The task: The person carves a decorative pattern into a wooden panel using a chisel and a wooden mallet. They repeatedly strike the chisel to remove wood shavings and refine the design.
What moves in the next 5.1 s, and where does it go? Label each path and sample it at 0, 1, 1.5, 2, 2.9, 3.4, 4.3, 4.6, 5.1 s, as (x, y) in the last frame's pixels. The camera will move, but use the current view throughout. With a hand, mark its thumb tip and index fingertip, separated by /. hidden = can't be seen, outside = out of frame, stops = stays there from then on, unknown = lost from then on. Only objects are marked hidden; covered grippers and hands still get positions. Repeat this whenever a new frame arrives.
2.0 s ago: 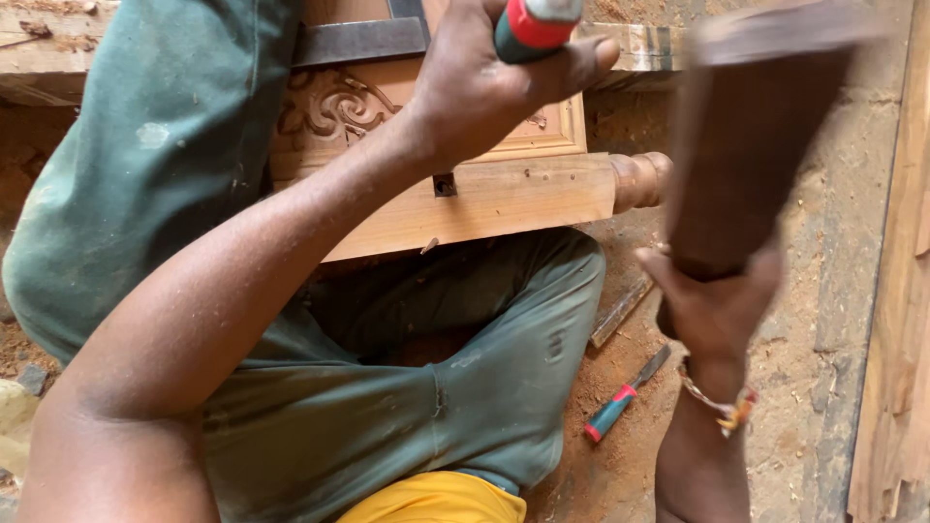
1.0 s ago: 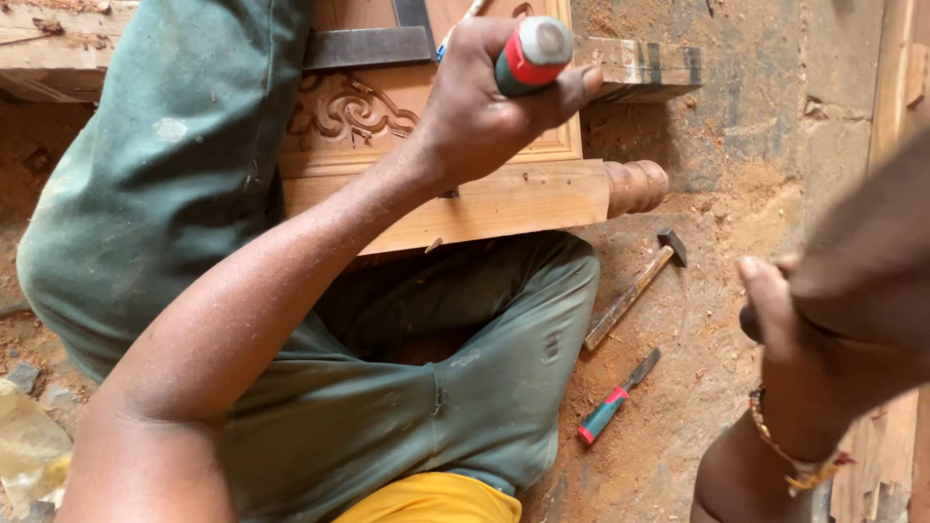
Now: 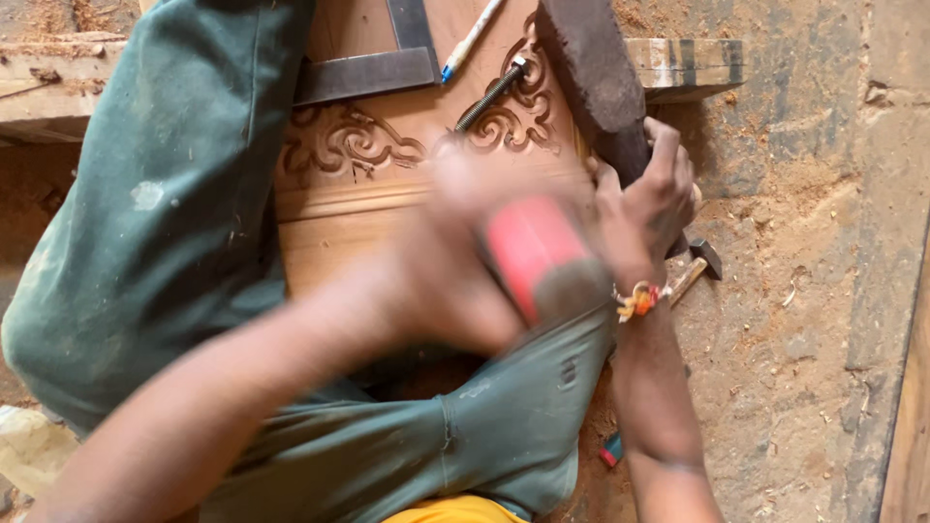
chisel with green and red metal-capped handle: (509, 240) (497, 318) (476, 330) (502, 343) (490, 328) (481, 331) (449, 473) (434, 164) (514, 197)
dark wooden mallet: (610, 102) (594, 159) stops
left hand: (563, 304)/(578, 267) (557, 330)/(544, 315) (511, 411)/(509, 400) (522, 440)/(515, 425) (528, 446)/(535, 423) (512, 434)/(517, 413) outside/(497, 489) (536, 176)/(476, 187) (580, 224)/(538, 218)
right hand: (606, 158)/(652, 130) (542, 402)/(512, 364) (488, 414)/(474, 378) (523, 466)/(520, 416) (515, 413)/(497, 366) (503, 424)/(496, 382) (500, 269)/(491, 256) (540, 229)/(533, 215) (508, 178)/(523, 180)

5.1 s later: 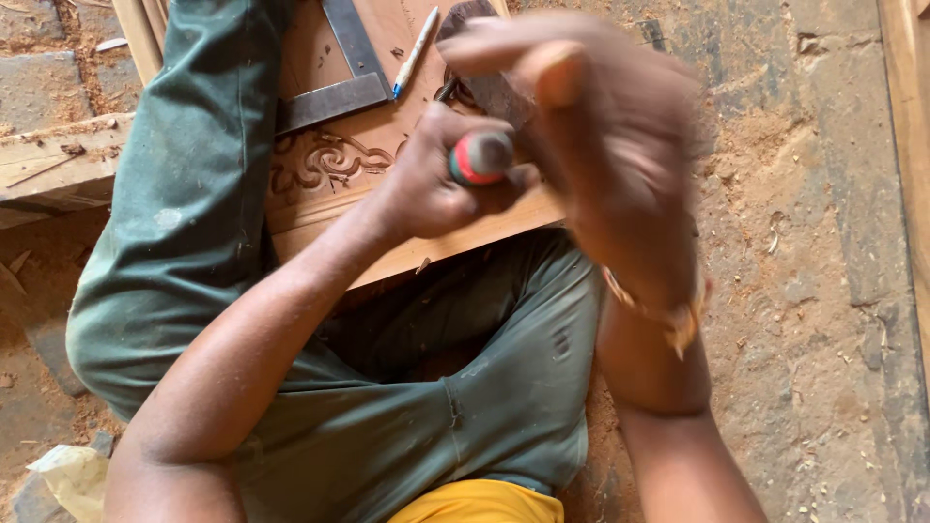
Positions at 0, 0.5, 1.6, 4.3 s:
chisel with green and red metal-capped handle: (465, 164) (429, 109) (385, 117) hidden
left hand: (522, 175)/(489, 179) (491, 107)/(465, 102) (363, 18)/(362, 57) unknown
right hand: (434, 126)/(457, 137) (407, 17)/(424, 62) (395, 27)/(407, 57) (538, 60)/(518, 64)

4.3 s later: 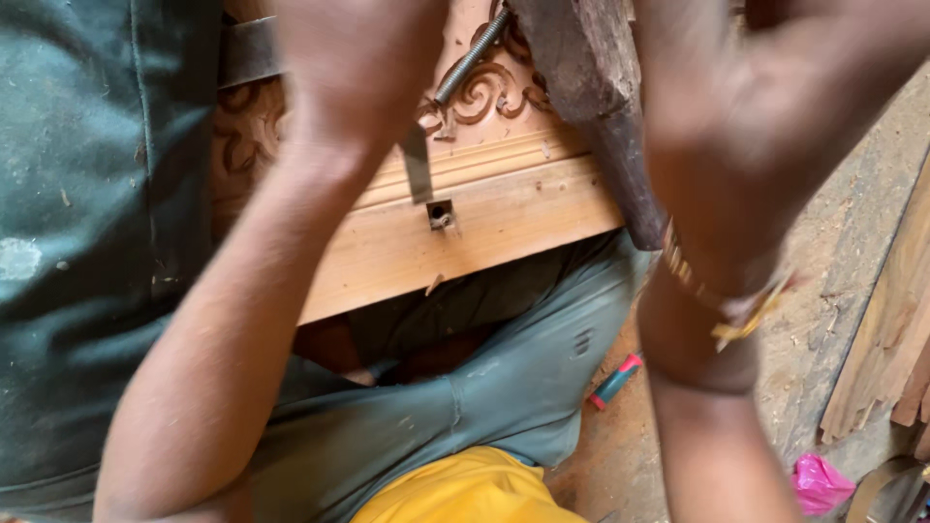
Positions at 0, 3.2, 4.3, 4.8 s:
chisel with green and red metal-capped handle: hidden hidden (410, 181) (557, 203)
right hand: (670, 75)/(644, 83) outside (532, 179)/(545, 172) (790, 136)/(813, 96)

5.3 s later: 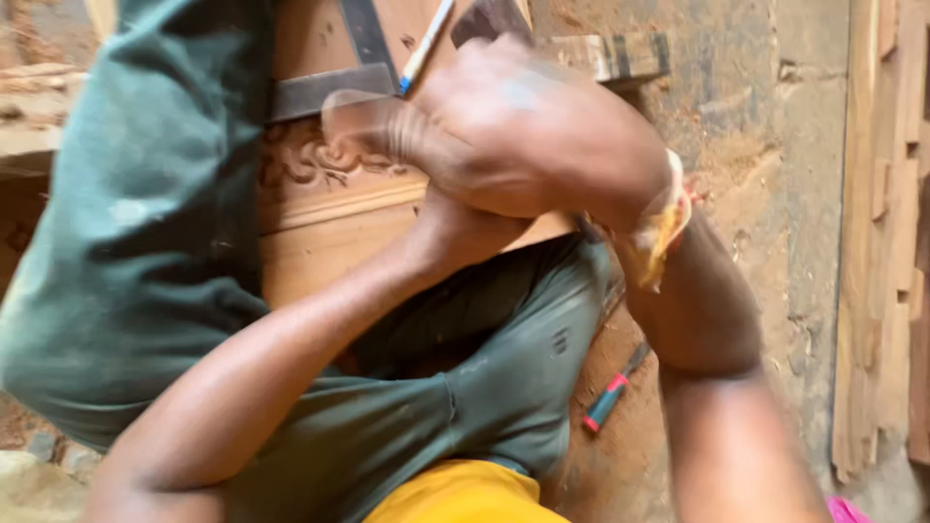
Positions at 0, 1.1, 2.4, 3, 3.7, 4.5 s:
chisel with green and red metal-capped handle: hidden hidden (504, 148) (505, 167) (507, 192) (499, 173)
left hand: (550, 176)/(549, 161) (564, 153)/(557, 144) (557, 166)/(546, 159) (545, 106)/(538, 107) (577, 184)/(549, 175) (547, 216)/(545, 162)
right hand: (374, 129)/(369, 104) (283, 115)/(339, 110) (437, 127)/(398, 117) (472, 120)/(433, 76) (436, 259)/(410, 121) (554, 239)/(491, 149)

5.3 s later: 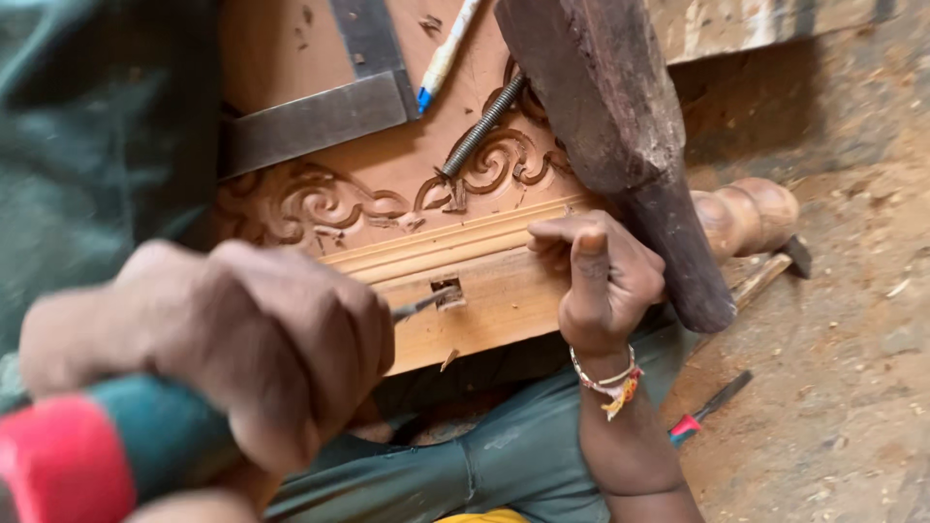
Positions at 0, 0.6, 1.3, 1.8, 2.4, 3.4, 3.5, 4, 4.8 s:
chisel with green and red metal-capped handle: (232, 395) (500, 388) (529, 351) (547, 327) hidden hidden hidden (525, 355) (360, 182)
left hand: (294, 418)/(283, 411) (617, 422)/(532, 400) (659, 431)/(598, 403) (671, 378)/(630, 352) (643, 338)/(630, 284) (637, 315)/(629, 270) (640, 305)/(636, 257) (637, 424)/(639, 370) (378, 111)/(273, 70)
right hand: (590, 230)/(543, 226) (572, 227)/(539, 230) (401, 468)/(383, 319) unknown

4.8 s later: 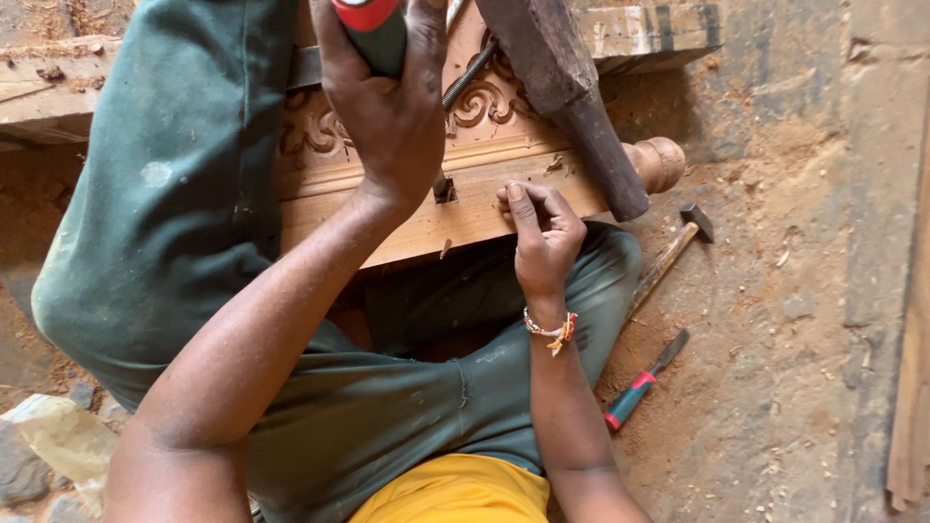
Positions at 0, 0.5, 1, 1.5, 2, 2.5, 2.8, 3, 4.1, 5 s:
chisel with green and red metal-capped handle: (395, 73) (351, 85) (261, 153) (324, 235) (289, 235) (489, 133) (530, 144) (527, 171) (518, 276) (492, 276)
left hand: (413, 21)/outside outside/(311, 11) (193, 96)/(226, 143) (254, 184)/(258, 220) (260, 207)/(255, 242) (572, 165)/(494, 158) (592, 181)/(565, 171) (595, 177)/(608, 147) (591, 339)/(562, 312) (532, 373)/(539, 365)
right hand: (516, 189)/(509, 186) (530, 194)/(522, 190) (508, 202)/(512, 190) (538, 223)/(540, 220) (521, 222)/(526, 218) (533, 213)/(539, 207) (681, 193)/(677, 174) (456, 161)/(470, 160) (733, 390)/(647, 228) (514, 326)/(500, 298)

